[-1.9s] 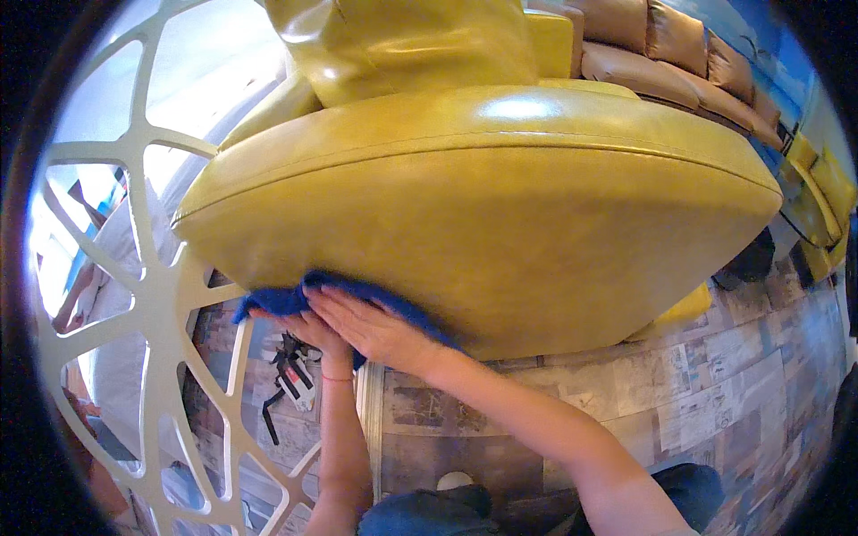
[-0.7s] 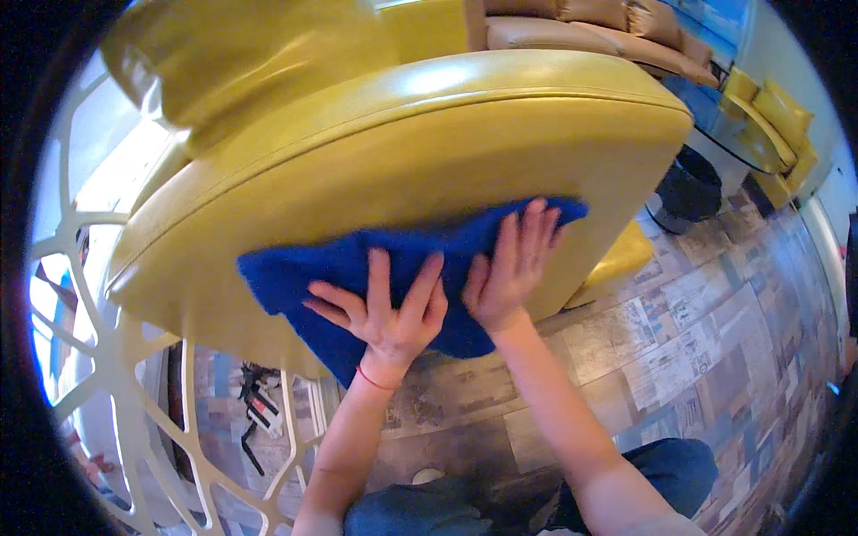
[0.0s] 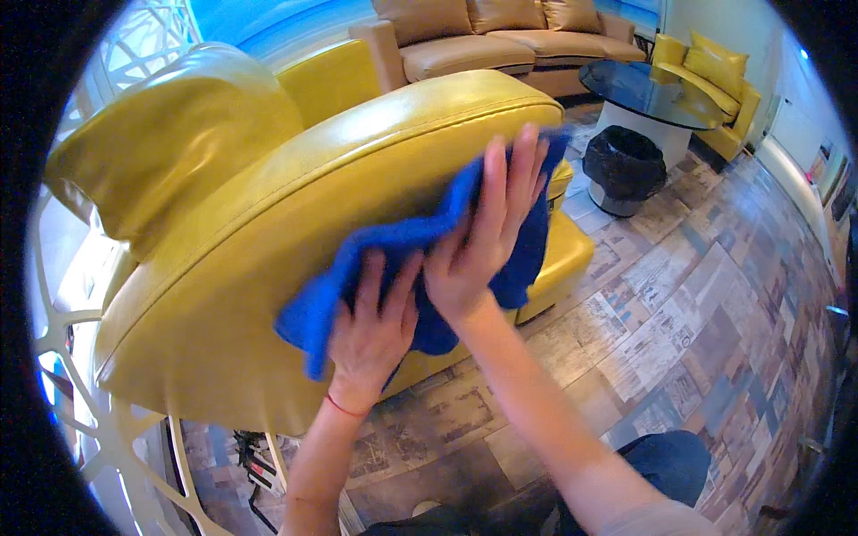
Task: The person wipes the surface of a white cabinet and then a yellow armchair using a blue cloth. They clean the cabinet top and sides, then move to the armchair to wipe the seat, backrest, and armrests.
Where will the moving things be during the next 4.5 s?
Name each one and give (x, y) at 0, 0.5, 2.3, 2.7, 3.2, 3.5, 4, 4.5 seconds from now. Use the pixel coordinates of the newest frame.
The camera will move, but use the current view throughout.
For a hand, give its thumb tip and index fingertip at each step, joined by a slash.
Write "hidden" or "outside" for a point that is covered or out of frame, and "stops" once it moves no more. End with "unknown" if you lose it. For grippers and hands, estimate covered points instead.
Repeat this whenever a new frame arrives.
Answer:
blue cloth: (426, 248) (494, 252) (546, 264) (507, 326) (516, 287) (488, 293) (474, 189) (442, 132)
left hand: (397, 299)/(391, 260) (490, 290)/(486, 244) (569, 279)/(579, 259) (472, 360)/(480, 346) (498, 326)/(496, 309) (473, 321)/(471, 291) (475, 124)/(405, 98) (477, 141)/(386, 93)
right hand: (442, 209)/(488, 143) (512, 218)/(526, 169) (570, 270)/(573, 256) (513, 332)/(525, 310) (528, 278)/(536, 252) (517, 289)/(521, 255) (421, 68)/(412, 74) (436, 80)/(454, 96)

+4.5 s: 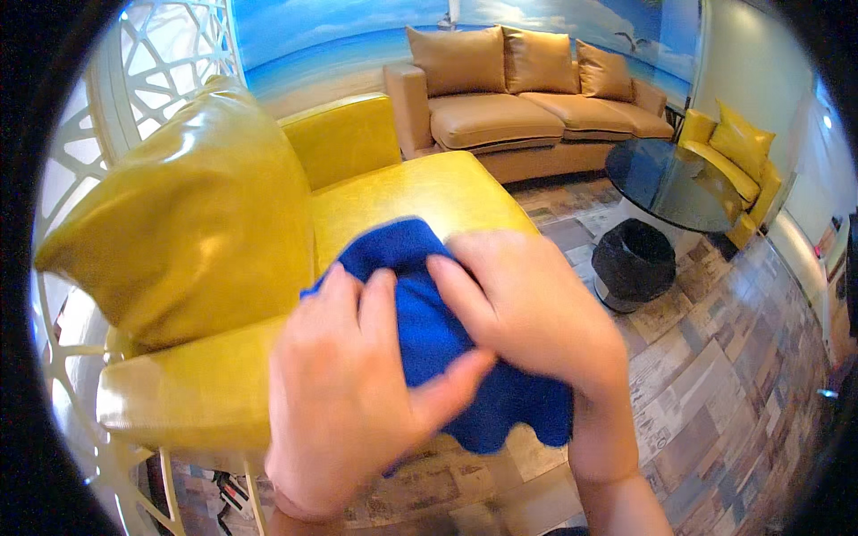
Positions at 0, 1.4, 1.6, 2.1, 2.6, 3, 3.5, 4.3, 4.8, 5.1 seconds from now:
blue cloth: (436, 335) (343, 367) (407, 347) (236, 436) (149, 395) (218, 458) (369, 428) (440, 388) (426, 380) (411, 369)
left hand: (467, 358)/(385, 281) (336, 388)/(326, 366) (440, 344)/(414, 317) (167, 434)/(174, 408) (149, 424)/(155, 406) (146, 427)/(147, 400) (319, 397)/(298, 385) (421, 372)/(416, 378) (383, 368)/(370, 357) (337, 406)/(300, 384)
right hand: (439, 268)/(458, 271) (341, 362)/(363, 343) (453, 312)/(468, 302) (175, 437)/(189, 399) (141, 414)/(147, 378) (134, 421)/(146, 391) (327, 404)/(363, 412) (441, 371)/(448, 344) (435, 359)/(428, 329) (450, 419)/(424, 361)

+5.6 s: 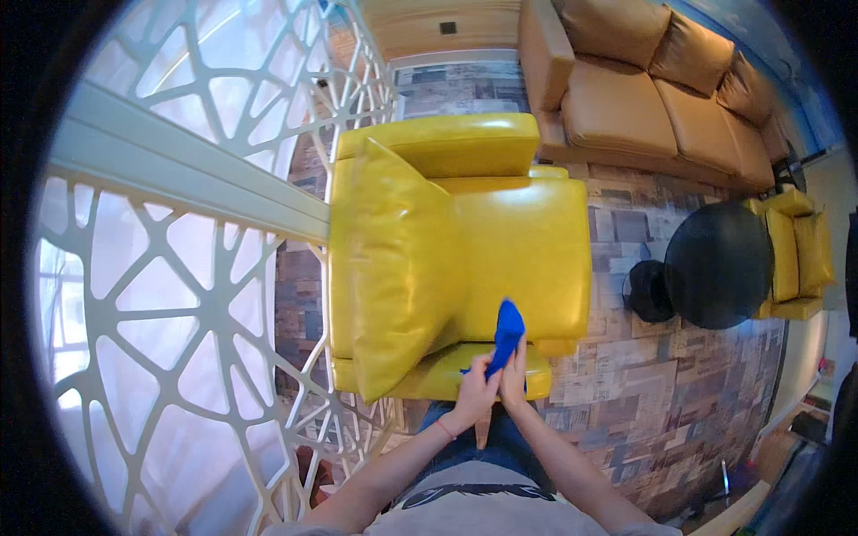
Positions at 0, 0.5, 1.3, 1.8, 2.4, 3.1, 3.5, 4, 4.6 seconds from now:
blue cloth: (505, 338) (419, 290) (402, 200) (411, 306) (411, 216) (434, 322) (576, 298) (542, 317) (615, 302)
yellow leather pillow: (402, 265) (403, 256) (419, 271) (430, 252) (409, 266) (424, 272) (473, 278) (520, 299) (494, 309)
left hand: (496, 370)/(487, 357) (386, 376)/(362, 360) (407, 375)/(384, 358) (413, 378)/(395, 365) (375, 306)/(352, 287) (400, 179)/(392, 174) (430, 302)/(426, 295) (432, 350)/(425, 339) (419, 347)/(411, 323)
right hand: (506, 345)/(514, 326) (392, 359)/(384, 322) (379, 259)/(368, 244) (391, 374)/(377, 360) (384, 271)/(375, 252) (446, 334)/(431, 331) (624, 292)/(604, 266) (477, 345)/(461, 317) (578, 291)/(592, 269)

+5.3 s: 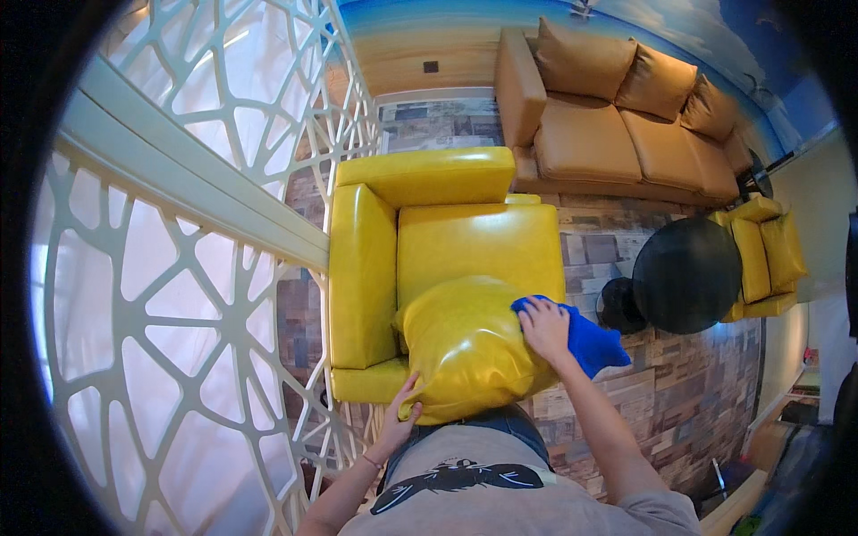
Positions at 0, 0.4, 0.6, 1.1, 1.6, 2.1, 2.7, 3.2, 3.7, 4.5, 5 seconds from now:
blue cloth: (579, 335) (514, 329) (569, 330) (518, 360) (505, 334) (485, 341) (468, 304) (468, 349) (510, 304) (517, 304) (513, 340)
left hand: (422, 404)/(422, 382) (422, 425)/(426, 408) (431, 427)/(441, 409) (440, 363)/(428, 336) (455, 333)/(454, 317) (489, 344)/(486, 319) (457, 307)/(458, 296) (464, 357)/(463, 327) (512, 301)/(512, 283) (519, 298)/(516, 281) (516, 347)/(519, 318)
right hand: (516, 319)/(517, 307) (447, 352)/(443, 339) (511, 316)/(515, 302) (471, 383)/(466, 364) (442, 363)/(437, 339) (492, 347)/(490, 323) (466, 299)/(469, 287) (471, 363)/(473, 335) (517, 307)/(523, 290) (530, 307)/(530, 292) (522, 350)/(522, 331)

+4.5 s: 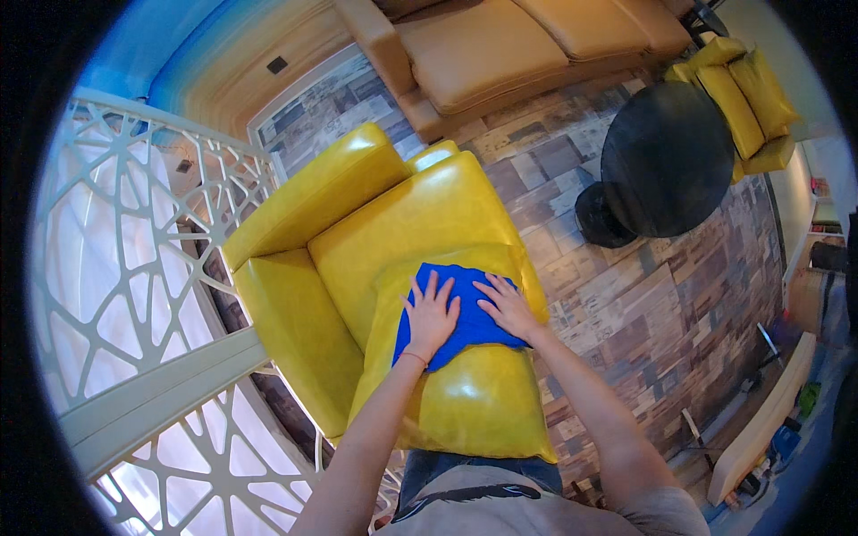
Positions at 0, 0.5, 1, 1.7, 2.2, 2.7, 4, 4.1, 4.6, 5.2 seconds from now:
blue cloth: (463, 311) (469, 367) (460, 278) (447, 386) (485, 357) (486, 347) (481, 372) (491, 380) (490, 399) (495, 336)
left hand: (462, 305)/(451, 282) (476, 372)/(466, 337) (453, 272)/(448, 259) (442, 383)/(433, 354) (505, 357)/(500, 328) (500, 345)/(492, 317) (484, 373)/(495, 357) (484, 380)/(491, 359) (490, 410)/(488, 379) (531, 455)/(548, 431)
right hand: (480, 308)/(474, 287) (483, 374)/(475, 351) (467, 273)/(474, 258) (453, 403)/(449, 372) (508, 371)/(514, 340) (495, 340)/(496, 313) (528, 395)/(526, 386) (541, 411)/(540, 407) (504, 424)/(503, 399) (518, 359)/(513, 333)

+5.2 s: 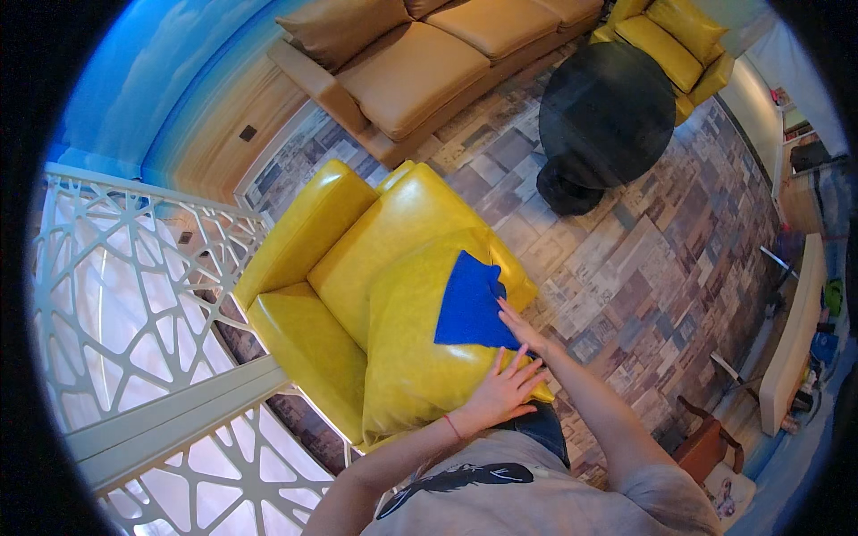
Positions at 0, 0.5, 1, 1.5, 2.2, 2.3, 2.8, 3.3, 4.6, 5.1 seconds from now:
blue cloth: (476, 306) (455, 313) (429, 314) (404, 350) (442, 285) (438, 285) (430, 283) (444, 258) (459, 326) (452, 291)
yellow leather pillow: (442, 338) (429, 343) (422, 340) (424, 339) (418, 344) (417, 343) (403, 346) (406, 338) (481, 268) (433, 281)
left hand: (535, 404)/(544, 375) (485, 407)/(503, 396) (407, 418)/(389, 411) (373, 422)/(354, 405) (355, 423)/(340, 407) (353, 422)/(339, 407) (331, 415)/(323, 398) (332, 420)/(327, 405) (397, 375)/(385, 346) (376, 365)/(366, 351)
right hand: (502, 319)/(493, 300) (475, 356)/(474, 330) (417, 335)/(411, 316) (395, 392)/(387, 362) (417, 330)/(418, 307) (414, 332)/(415, 310) (416, 333)/(409, 321) (431, 292)/(425, 277) (415, 369)/(432, 364) (458, 279)/(454, 271)

